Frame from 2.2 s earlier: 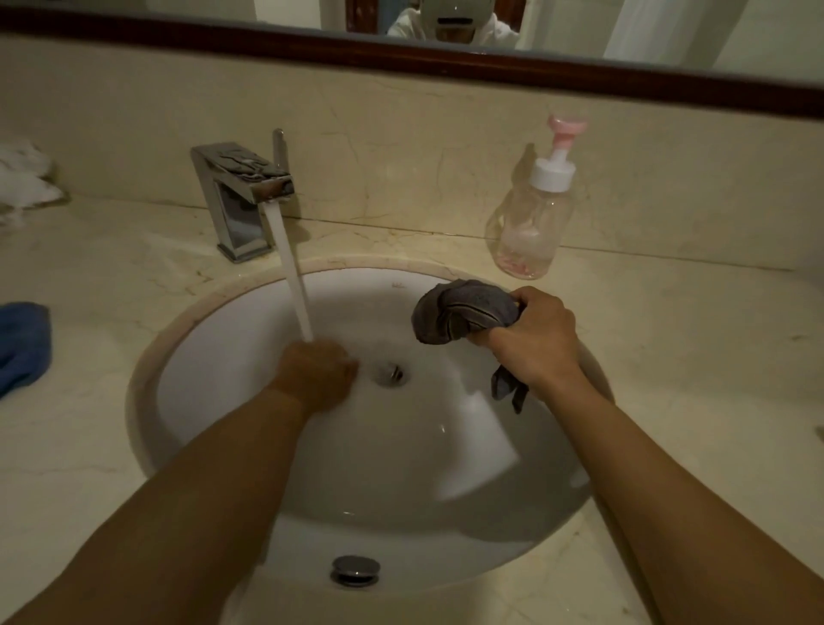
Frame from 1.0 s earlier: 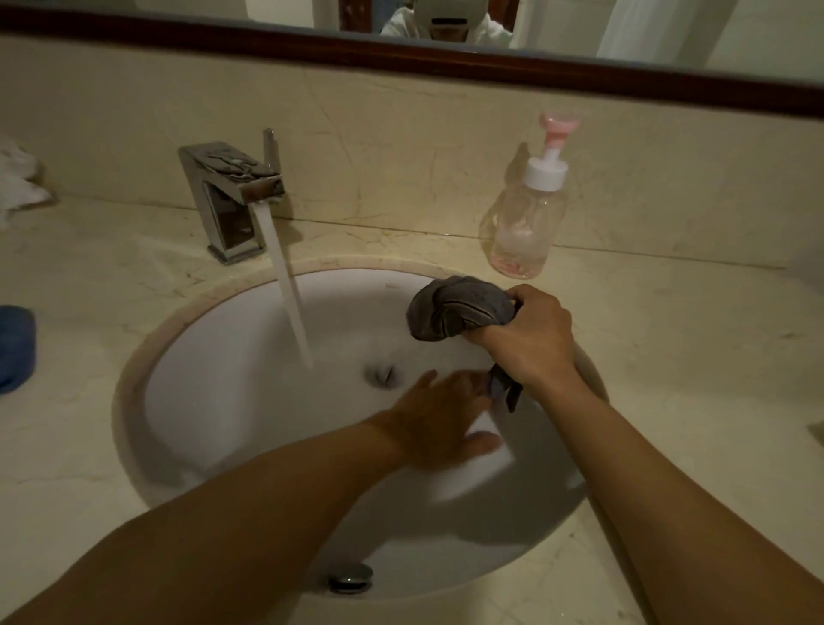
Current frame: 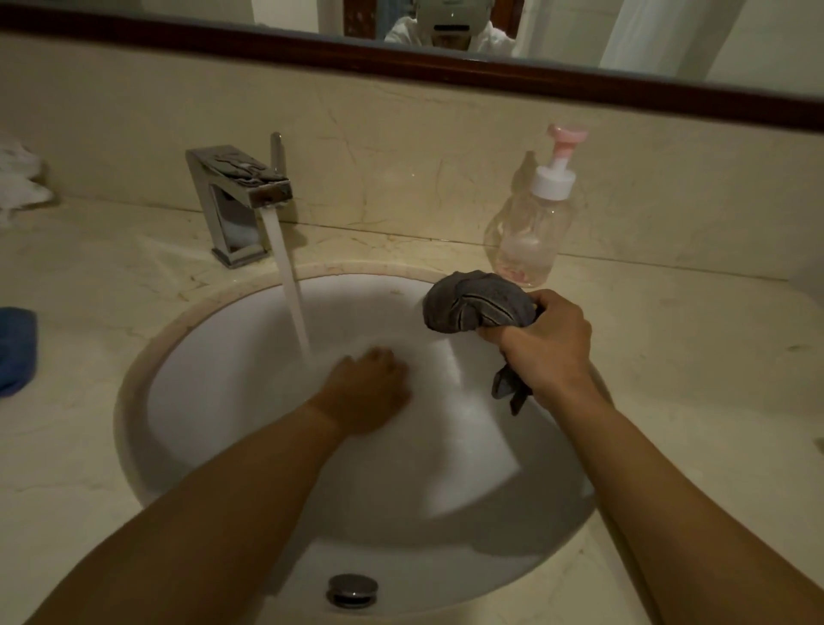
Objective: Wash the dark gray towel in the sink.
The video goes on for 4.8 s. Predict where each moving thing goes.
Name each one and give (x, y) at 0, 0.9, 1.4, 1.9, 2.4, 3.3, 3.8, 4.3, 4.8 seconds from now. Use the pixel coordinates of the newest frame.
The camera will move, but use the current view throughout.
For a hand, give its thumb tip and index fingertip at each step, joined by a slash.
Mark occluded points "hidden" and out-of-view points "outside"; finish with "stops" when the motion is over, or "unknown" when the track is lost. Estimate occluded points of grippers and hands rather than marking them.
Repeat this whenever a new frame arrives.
dark gray towel: (484, 308) (481, 308) (479, 311) (460, 349) (397, 375) (387, 410) (383, 377) (382, 405) (380, 379)
left hand: (410, 390)/(402, 367) (389, 397)/(396, 362) (389, 402)/(383, 374) (429, 323)/(430, 290) (374, 305)/(366, 330) (369, 372)/(376, 389) (356, 410)/(383, 350) (359, 338)/(351, 324) (365, 362)/(371, 358)
right hand: (481, 321)/(506, 304) (480, 323)/(501, 306) (480, 325)/(502, 310) (443, 340)/(448, 341) (425, 337)/(425, 361) (413, 379)/(409, 399) (381, 412)/(382, 346) (409, 361)/(418, 337) (408, 379)/(405, 383)

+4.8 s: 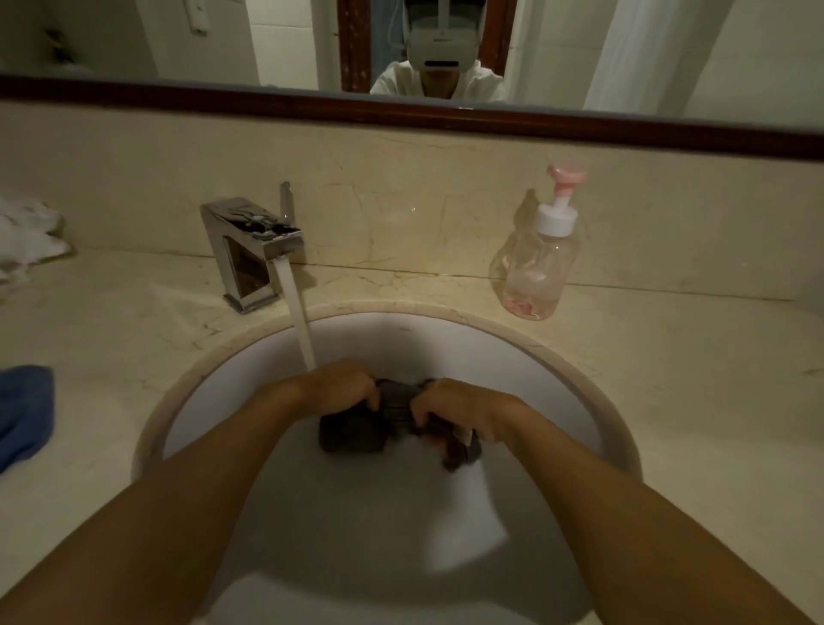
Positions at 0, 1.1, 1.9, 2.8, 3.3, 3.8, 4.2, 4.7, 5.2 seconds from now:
dark gray towel: (393, 419) (394, 432) (398, 413) (384, 441) (385, 439) (389, 414) (390, 430) (397, 424) (394, 434)
left hand: (377, 402)/(383, 398) (375, 376)/(370, 381) (377, 451)/(382, 365) (384, 464)/(398, 407) (377, 386)/(368, 386) (385, 420)/(393, 396) (406, 422)/(398, 400) (377, 381)/(369, 369) (393, 402)/(391, 408)
right hand: (421, 418)/(418, 421) (374, 415)/(386, 406) (443, 453)/(412, 384) (396, 459)/(394, 399) (383, 432)/(406, 433) (407, 425)/(408, 403) (407, 459)/(392, 402) (432, 390)/(433, 366) (421, 416)/(421, 431)

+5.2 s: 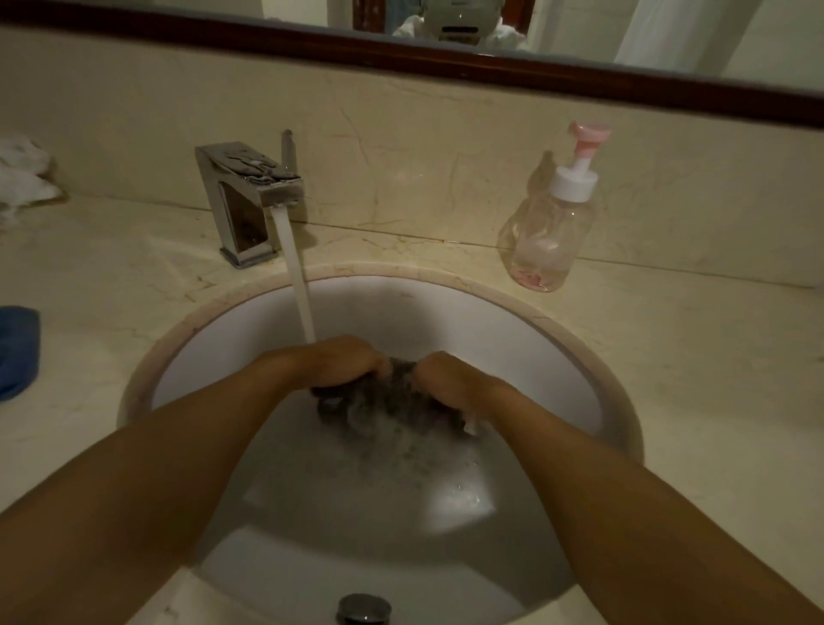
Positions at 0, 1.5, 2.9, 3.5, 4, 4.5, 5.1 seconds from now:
dark gray towel: (390, 399) (391, 395) (384, 389) (385, 399) (388, 397) (383, 380) (378, 383)
left hand: (391, 368)/(389, 373) (366, 340)/(362, 315) (363, 334)/(355, 326) (363, 344)/(359, 336) (376, 372)/(386, 372) (360, 418)/(376, 369) (360, 421)/(377, 370)
right hand: (418, 384)/(418, 397) (441, 381)/(451, 357) (424, 356)/(432, 336) (433, 370)/(438, 354) (413, 392)/(413, 394) (407, 414)/(414, 392) (408, 415)/(398, 373)

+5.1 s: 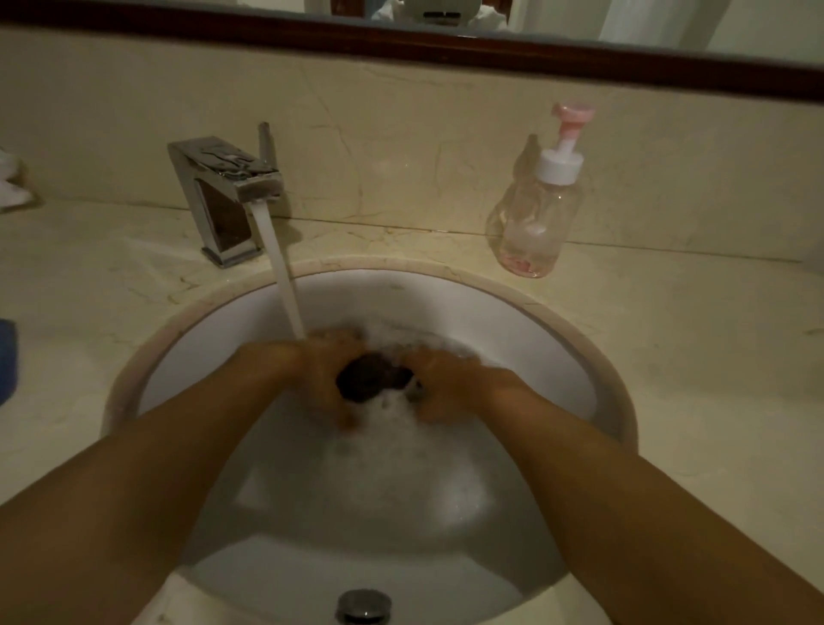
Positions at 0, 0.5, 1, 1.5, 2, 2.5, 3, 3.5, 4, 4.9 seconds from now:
dark gray towel: (372, 376) (383, 400) (388, 387) (384, 386) (379, 377) (378, 371) (363, 385) (363, 385) (363, 385) (387, 377)
chrome faucet lever: (266, 144) (266, 144) (266, 144) (266, 144) (266, 144) (266, 144) (266, 144) (261, 137) (239, 130) (244, 133)
left hand: (355, 416)/(371, 364) (373, 356)/(365, 347) (355, 338)/(343, 334) (373, 361)/(355, 373) (372, 396)/(375, 375) (379, 365)/(363, 359) (266, 283)/(267, 292) (214, 147)/(195, 129) (213, 140)/(202, 139) (385, 404)/(372, 362)
right hand: (404, 407)/(392, 366) (395, 382)/(396, 370) (416, 344)/(431, 326) (407, 357)/(415, 372) (422, 375)/(423, 371) (402, 415)/(395, 363) (339, 283)/(371, 258) (207, 146)/(273, 127) (204, 160)/(254, 114) (413, 407)/(413, 361)

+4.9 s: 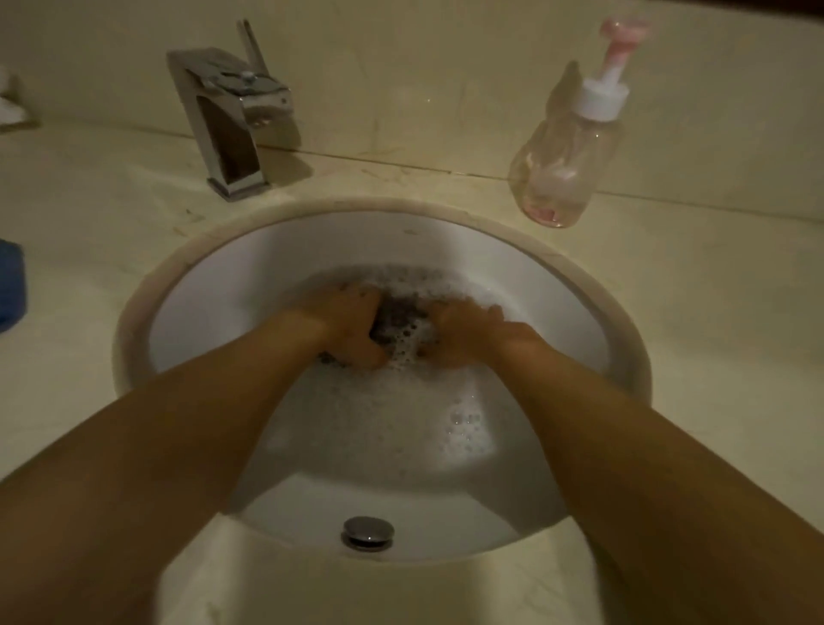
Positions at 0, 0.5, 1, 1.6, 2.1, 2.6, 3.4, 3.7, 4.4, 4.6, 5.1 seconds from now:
dark gray towel: (397, 325) (394, 344) (396, 346) (400, 339) (394, 326) (385, 325) (396, 316) (389, 347) (395, 342) (397, 331) (372, 330)
left hand: (394, 351)/(382, 309) (418, 303)/(394, 295) (388, 344)/(394, 279) (401, 331)/(394, 309) (370, 346)/(392, 309) (386, 344)/(387, 309) (370, 339)/(391, 307) (370, 305)/(354, 332) (367, 310)/(353, 294) (401, 335)/(407, 309) (385, 352)/(377, 320)
right hand: (422, 356)/(423, 311) (419, 318)/(421, 301) (425, 329)/(429, 323) (429, 310)/(429, 324) (417, 343)/(392, 292) (395, 361)/(385, 328) (419, 333)/(411, 316) (409, 316)/(421, 319) (425, 328)/(435, 301) (408, 366)/(413, 342) (400, 317)/(415, 273)

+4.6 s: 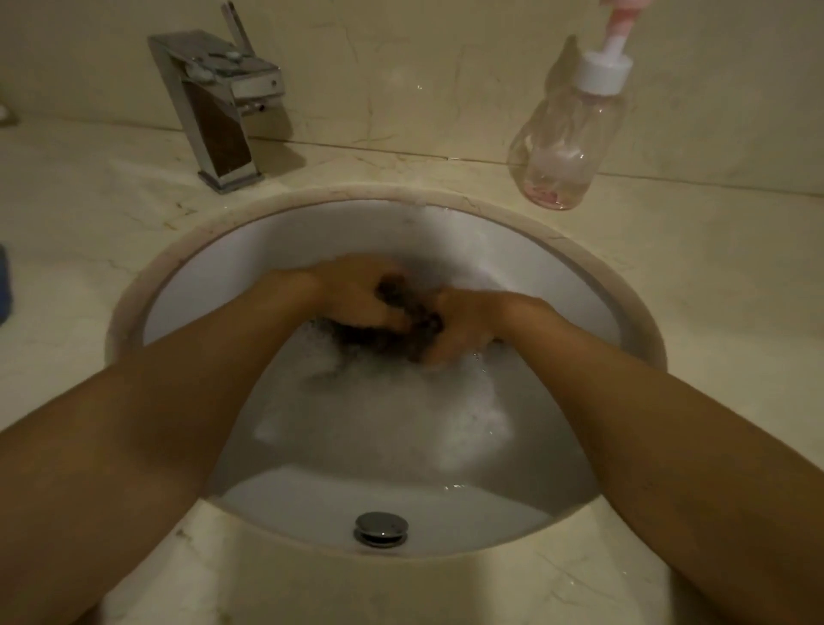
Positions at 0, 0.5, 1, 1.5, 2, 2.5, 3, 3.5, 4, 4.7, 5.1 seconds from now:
dark gray towel: (399, 322) (373, 323) (344, 277) (345, 271) (349, 268) (350, 268) (398, 220) (419, 258) (410, 290) (378, 303) (400, 281)
left hand: (404, 326)/(409, 300) (388, 343)/(378, 312) (374, 272)/(334, 238) (379, 264)/(341, 231) (381, 257)/(348, 234) (383, 260)/(354, 231) (410, 227)/(387, 180) (419, 242)/(387, 184) (410, 303)/(404, 244) (401, 321)/(396, 302) (416, 319)/(411, 265)
right hand: (412, 358)/(416, 333) (401, 308)/(415, 263) (379, 356)/(396, 310) (391, 343)/(392, 303) (372, 325)/(391, 291) (376, 325)/(396, 330) (376, 302)/(393, 215) (434, 300)/(442, 284) (404, 342)/(393, 283) (401, 312)/(375, 243) (415, 297)/(420, 256)

